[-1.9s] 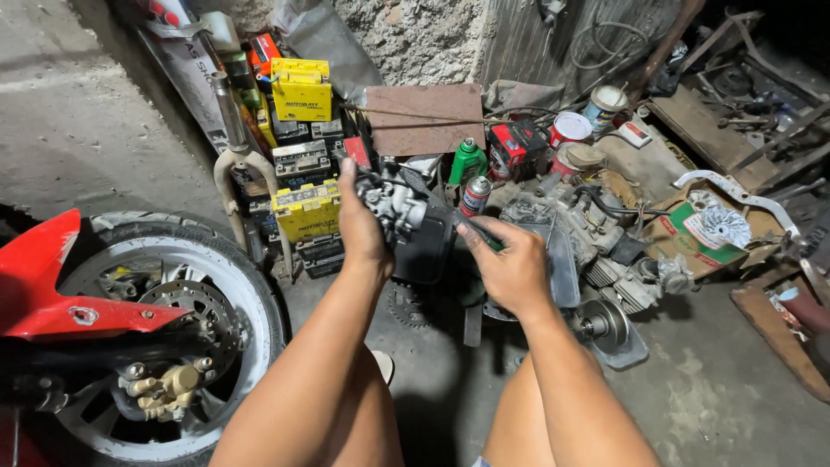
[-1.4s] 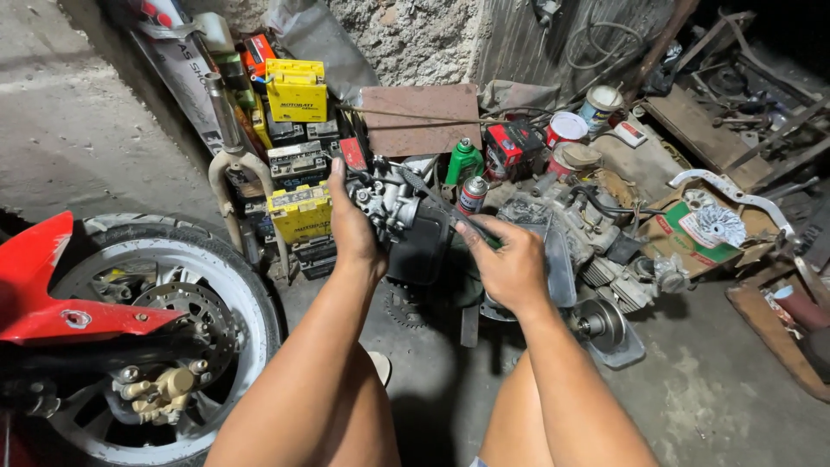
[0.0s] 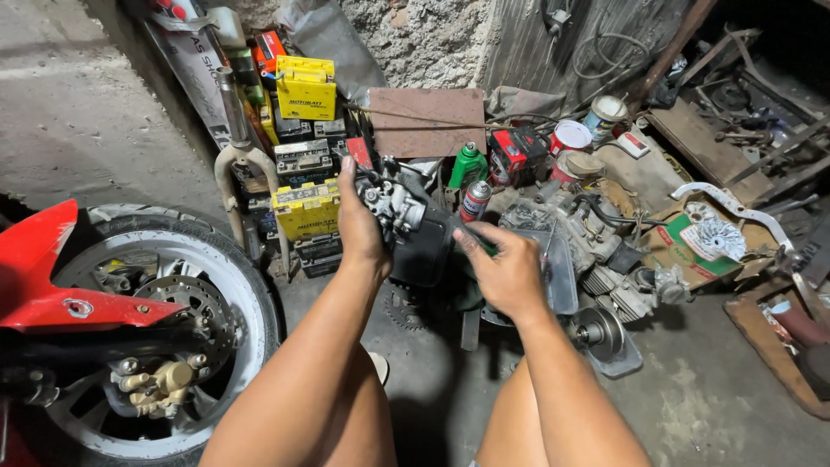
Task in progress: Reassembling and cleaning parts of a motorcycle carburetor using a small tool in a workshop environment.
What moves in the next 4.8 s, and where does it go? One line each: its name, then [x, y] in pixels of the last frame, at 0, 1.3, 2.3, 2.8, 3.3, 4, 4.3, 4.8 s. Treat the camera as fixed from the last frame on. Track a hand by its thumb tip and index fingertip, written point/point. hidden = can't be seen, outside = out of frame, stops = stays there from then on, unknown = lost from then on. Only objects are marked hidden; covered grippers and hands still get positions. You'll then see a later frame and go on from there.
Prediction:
silver and black carburetor: [392, 204] [393, 204] [399, 206] [404, 191] [400, 197] [401, 186] [407, 189] [406, 200]
left hand: [341, 155]/[363, 166] [352, 147]/[382, 162] [362, 150]/[392, 166] [415, 178]/[385, 178] [397, 182]/[389, 183] [378, 161]/[400, 179] [394, 171]/[397, 175] [395, 180]/[390, 171]
right hand: [460, 232]/[460, 227] [463, 231]/[461, 228] [455, 232]/[453, 230] [461, 224]/[457, 224] [461, 220]/[457, 218] [473, 226]/[471, 226] [485, 223]/[479, 231] [463, 219]/[455, 226]

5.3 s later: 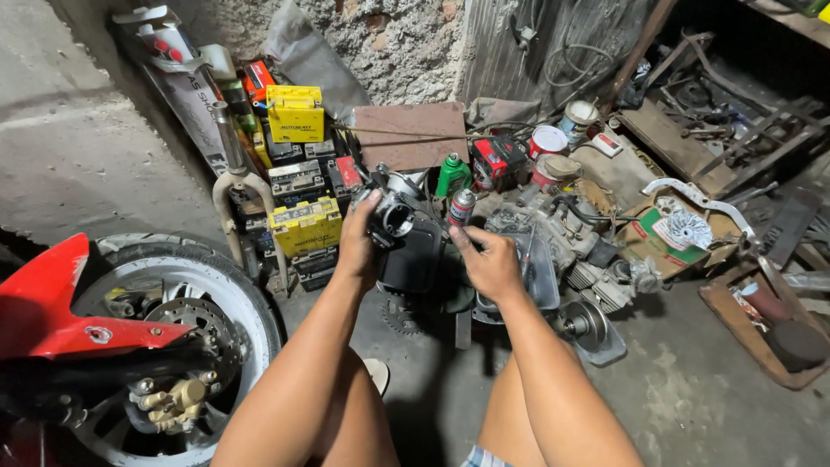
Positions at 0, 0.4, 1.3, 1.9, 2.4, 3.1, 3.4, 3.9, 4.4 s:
silver and black carburetor: [390, 210] [379, 209] [374, 207] [377, 206] [385, 209] [376, 207] [374, 207] [389, 208] [382, 208]
left hand: [376, 192]/[381, 192] [355, 184]/[384, 195] [348, 185]/[373, 186] [350, 181]/[376, 188] [361, 191]/[386, 195] [353, 183]/[376, 187] [351, 187]/[374, 188] [366, 184]/[391, 193] [364, 183]/[391, 191]

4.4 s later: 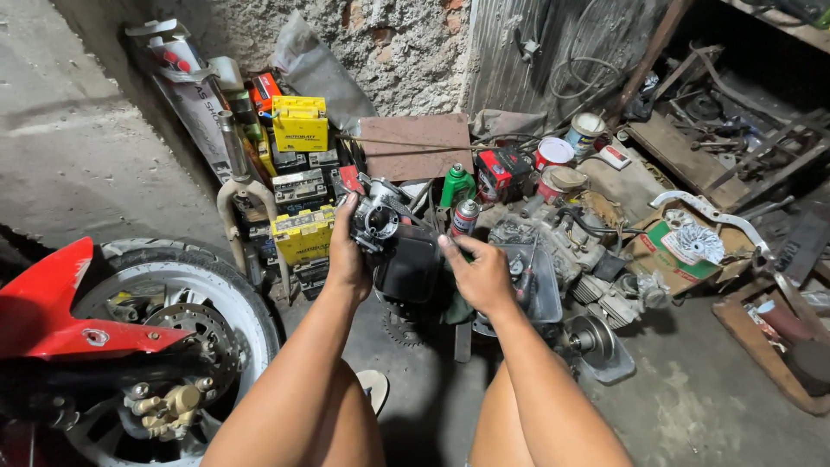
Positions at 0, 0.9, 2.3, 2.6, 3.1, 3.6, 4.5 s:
left hand: [359, 190]/[388, 199] [350, 193]/[379, 202] [349, 188]/[377, 198] [346, 187]/[374, 195] [345, 189]/[371, 195] [345, 190]/[367, 193] [343, 182]/[377, 198]

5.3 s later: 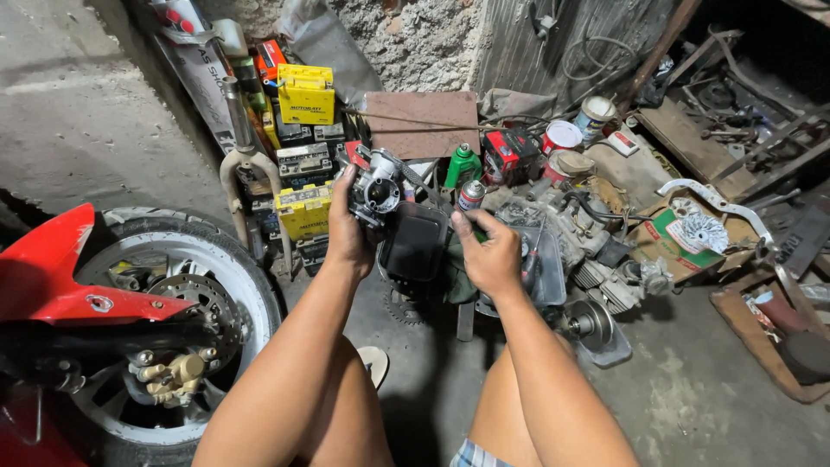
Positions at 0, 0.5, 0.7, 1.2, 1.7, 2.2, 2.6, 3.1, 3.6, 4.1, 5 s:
left hand: [350, 158]/[378, 168] [348, 155]/[376, 169] [366, 169]/[384, 174] [365, 167]/[387, 178] [349, 159]/[373, 167] [351, 160]/[373, 169] [333, 155]/[366, 166] [340, 158]/[366, 167] [353, 157]/[376, 167] [341, 155]/[377, 166] [341, 160]/[393, 168]

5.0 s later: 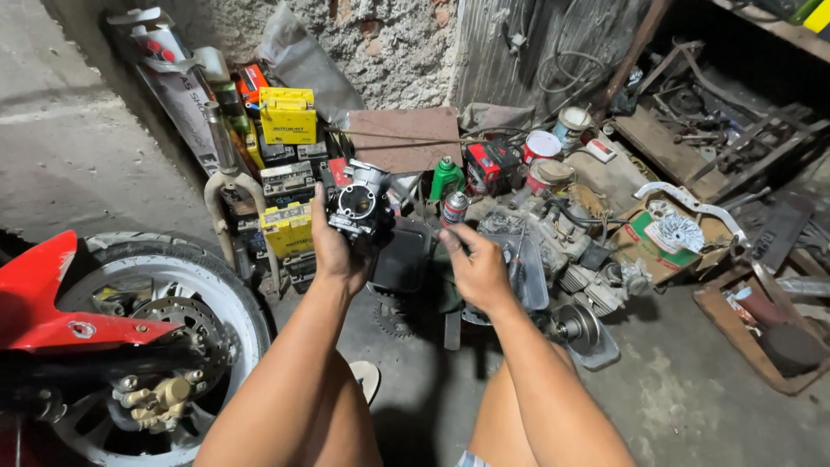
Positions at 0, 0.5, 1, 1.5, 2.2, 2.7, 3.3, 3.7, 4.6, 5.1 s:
silver and black carburetor: [359, 204] [376, 204] [366, 202] [358, 210] [391, 212] [371, 207] [360, 208] [373, 208] [369, 208] [361, 214]
small green-handled brush: [436, 227] [441, 229] [435, 221] [432, 228] [447, 229] [433, 219] [434, 219] [456, 225] [432, 227] [417, 228]
left hand: [318, 177]/[370, 183] [338, 178]/[382, 188] [329, 181]/[374, 190] [319, 190]/[368, 191] [356, 186]/[392, 192] [334, 185]/[377, 192] [322, 186]/[361, 190] [335, 189]/[377, 193] [333, 186]/[374, 194] [322, 181]/[362, 191]
right hand: [444, 230]/[435, 234] [449, 233]/[442, 238] [446, 224]/[441, 226] [439, 230]/[437, 235] [456, 233]/[453, 237] [440, 223]/[436, 227] [446, 224]/[442, 228] [464, 230]/[461, 235] [441, 230]/[437, 235] [427, 232]/[423, 240]

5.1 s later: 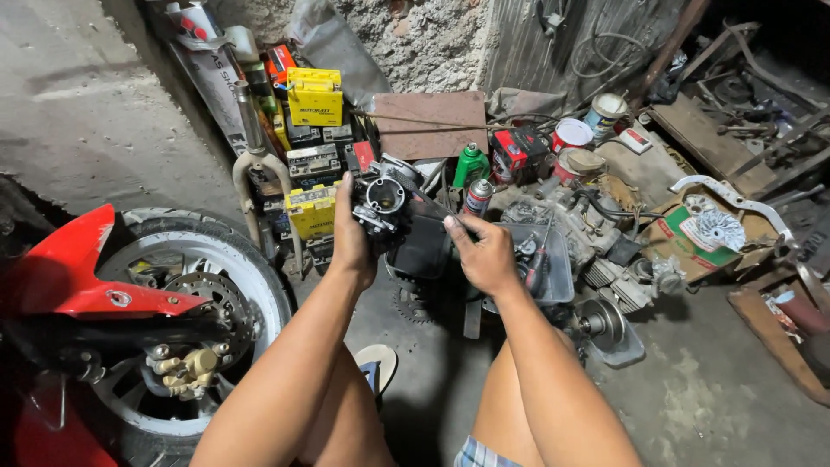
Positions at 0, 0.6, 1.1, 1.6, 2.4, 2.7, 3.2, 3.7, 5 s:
silver and black carburetor: [385, 197] [419, 195] [457, 194] [446, 196] [427, 197] [419, 196] [415, 196] [417, 199] [430, 208]
small green-handled brush: [441, 214] [484, 220] [521, 224] [507, 220] [487, 216] [483, 214] [474, 212] [475, 213] [480, 188]
left hand: [347, 162]/[387, 174] [386, 166]/[418, 180] [428, 164]/[459, 172] [422, 165]/[446, 171] [395, 173]/[428, 184] [390, 171]/[423, 180] [386, 169]/[418, 180] [387, 169]/[421, 182] [405, 174]/[437, 198]
right hand: [450, 218]/[446, 227] [495, 224]/[489, 232] [535, 231]/[527, 234] [521, 231]/[515, 235] [497, 221]/[493, 229] [491, 219]/[485, 229] [482, 219]/[477, 226] [486, 220]/[482, 228] [468, 213]/[470, 217]

